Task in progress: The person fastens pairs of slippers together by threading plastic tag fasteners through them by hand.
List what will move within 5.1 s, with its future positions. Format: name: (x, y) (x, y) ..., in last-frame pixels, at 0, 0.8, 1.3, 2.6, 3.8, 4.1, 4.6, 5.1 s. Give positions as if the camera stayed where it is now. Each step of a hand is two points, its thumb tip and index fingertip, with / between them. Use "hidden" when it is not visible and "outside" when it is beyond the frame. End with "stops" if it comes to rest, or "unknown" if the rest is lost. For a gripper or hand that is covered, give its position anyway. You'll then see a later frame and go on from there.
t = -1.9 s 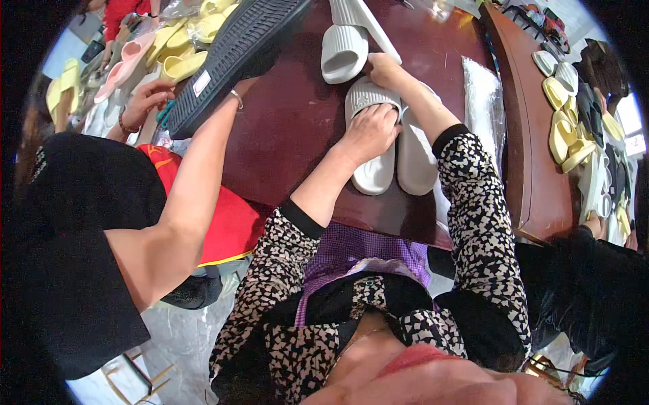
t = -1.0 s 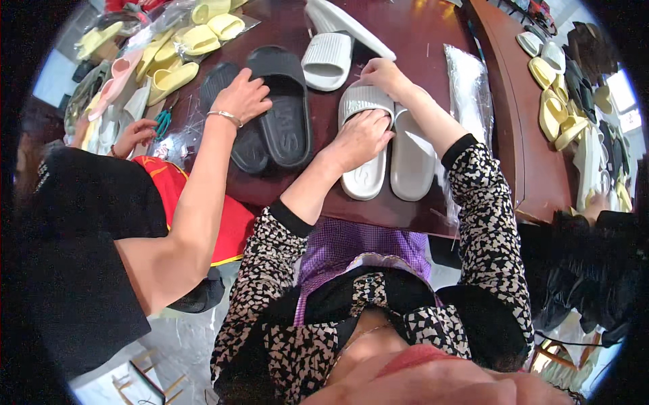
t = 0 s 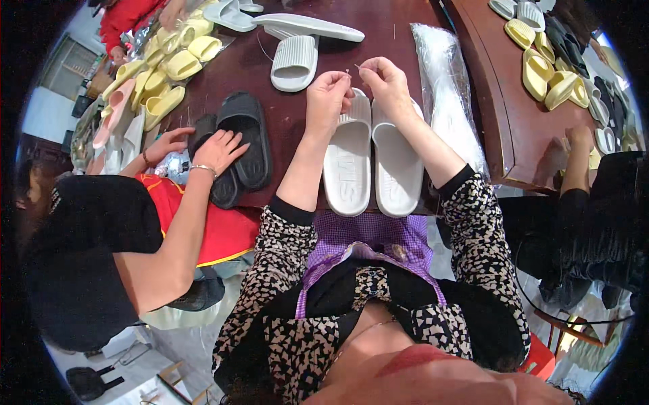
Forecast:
pair of black slippers: (233, 145) (233, 145) (233, 145) (233, 145) (290, 123) (309, 124) (328, 135) (375, 131)
clear plastic tag fastener: (354, 68) (352, 80) (353, 82) (355, 76) hidden hidden hidden hidden
left hand: (347, 79)/(350, 80) (347, 79)/(349, 79) (349, 81)/(351, 81) (344, 84)/(344, 77) (272, 117)/(263, 108) (294, 114)/(286, 101) (321, 125)/(317, 109) (380, 126)/(380, 106)
right hand: (362, 70)/(361, 70) (359, 82)/(359, 80) (358, 83)/(359, 82) (374, 67)/(372, 61) (584, 57)/(583, 48) (525, 163)/(520, 153) (455, 217)/(447, 204) (454, 227)/(448, 216)

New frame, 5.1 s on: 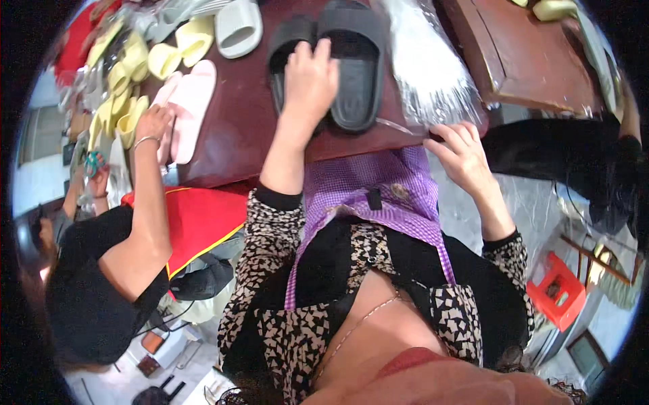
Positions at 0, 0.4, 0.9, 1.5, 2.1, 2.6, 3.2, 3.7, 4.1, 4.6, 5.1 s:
clear plastic tag fastener: hidden hidden hidden (495, 171) (554, 184) (489, 140) (345, 132) (353, 112) (384, 111) (350, 59) (354, 51)
left hand: (334, 63)/(327, 43) (334, 79)/(333, 61) (410, 114)/(422, 92) (428, 113)/(432, 74) (441, 111)/(451, 75) (415, 141)/(425, 136) (335, 140)/(333, 139) (336, 123)/(331, 122) (369, 117)/(363, 117) (344, 77)/(339, 77) (341, 61)/(335, 61)
right hand: (443, 151)/(433, 140) (441, 147)/(430, 136) (434, 156)/(430, 148) (541, 244)/(541, 247) unknown

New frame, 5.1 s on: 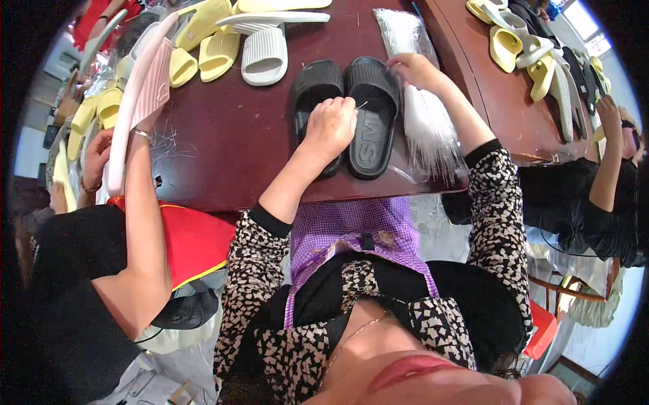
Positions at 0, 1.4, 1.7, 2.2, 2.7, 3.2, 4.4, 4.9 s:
pair of black slippers: (347, 113) (347, 113) (347, 113) (343, 115) (341, 116) (337, 129) (338, 136) (338, 136)
clear plastic tag fastener: (365, 103) (367, 104) (366, 104) (334, 41) (315, 50) (322, 42) (316, 67) (318, 72)
left hand: (355, 111)/(350, 110) (354, 113)/(346, 105) (355, 109)/(347, 103) (353, 107)/(346, 104) (350, 108)/(345, 106) (317, 59)/(314, 50) unknown
right hand: (396, 68)/(390, 66) (399, 48)/(400, 52) (384, 63)/(395, 70) (334, 45)/(333, 46) (315, 53)/(317, 57) (323, 49)/(320, 51) (322, 72)/(319, 74) (321, 74)/(319, 78)

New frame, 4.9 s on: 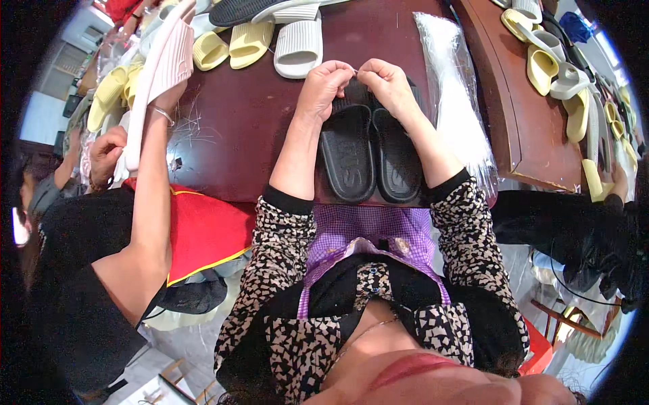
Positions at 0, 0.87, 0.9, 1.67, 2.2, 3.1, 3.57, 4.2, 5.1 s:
pair of black slippers: (370, 144) (370, 144) (370, 144) (373, 128) (401, 133) (567, 92) stops
clear plastic tag fastener: (356, 71) (355, 57) (355, 60) (365, 68) (373, 52) hidden hidden hidden hidden
left hand: (350, 68)/(352, 70) (318, 59)/(320, 56) (315, 60)/(316, 57) (310, 68)/(312, 63) (312, 69)/(312, 63) (413, 139)/(416, 141) (410, 153)/(419, 151) (429, 170)/(435, 160) (460, 167)/(471, 161)
right hand: (361, 75)/(358, 78) (377, 66)/(374, 60) (378, 72)/(374, 64) (362, 124)/(369, 119) (404, 133)/(415, 133) (533, 124)/(531, 118) (547, 122)/(542, 116) (539, 172)/(536, 164) (471, 199)/(476, 201)

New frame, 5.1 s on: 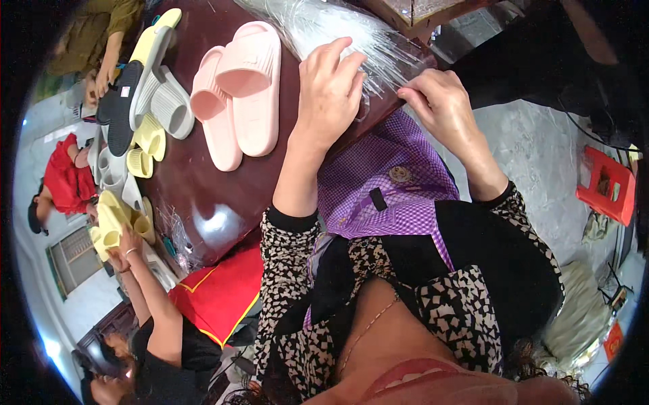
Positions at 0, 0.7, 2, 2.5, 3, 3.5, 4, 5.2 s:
clear plastic tag fastener: hidden (433, 93) hidden (481, 138) (274, 199) (282, 148) (249, 89) (188, 50)
left hand: (358, 75)/(362, 59) (389, 93)/(385, 88) (370, 78)/(335, 31) (342, 88)/(319, 49) (262, 172)/(266, 157) (255, 165)/(250, 164) (234, 102)/(236, 100) (229, 85)/(232, 85)
right hand: (405, 94)/(414, 91) (470, 107)/(466, 97) unknown

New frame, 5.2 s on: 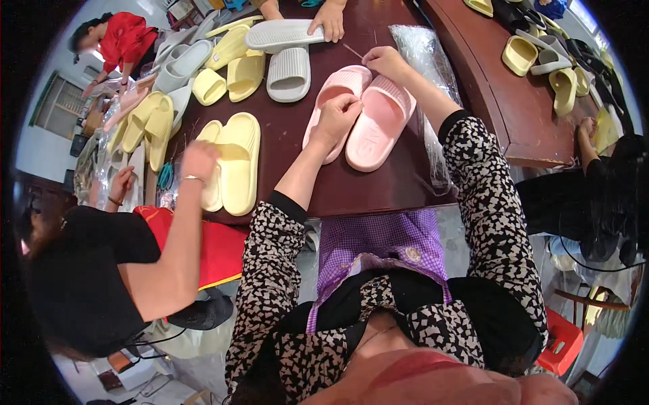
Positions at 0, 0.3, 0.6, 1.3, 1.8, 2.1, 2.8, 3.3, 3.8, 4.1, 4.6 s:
pair of pink slippers: (362, 116) (364, 118) (356, 119) (364, 123) (377, 152) (371, 152) stops
clear plastic tag fastener: (353, 52) (342, 60) (334, 66) (351, 54) (358, 69) (368, 72) (361, 76) (357, 87) stops
left hand: (360, 104)/(359, 105) (362, 102)/(360, 102) (356, 101)/(355, 101) (347, 137)/(345, 126) (344, 108)/(346, 96) (360, 92)/(360, 85) (352, 84)/(354, 83) stops
right hand: (367, 63)/(363, 60) (351, 69)/(346, 68) (348, 71)/(344, 71) (353, 69)/(348, 66) (365, 82)/(358, 76) (369, 82)/(365, 80) (367, 86)/(364, 83) (366, 93)/(366, 92) (365, 94)/(367, 94) (367, 94)/(370, 97) (368, 93)/(367, 91)

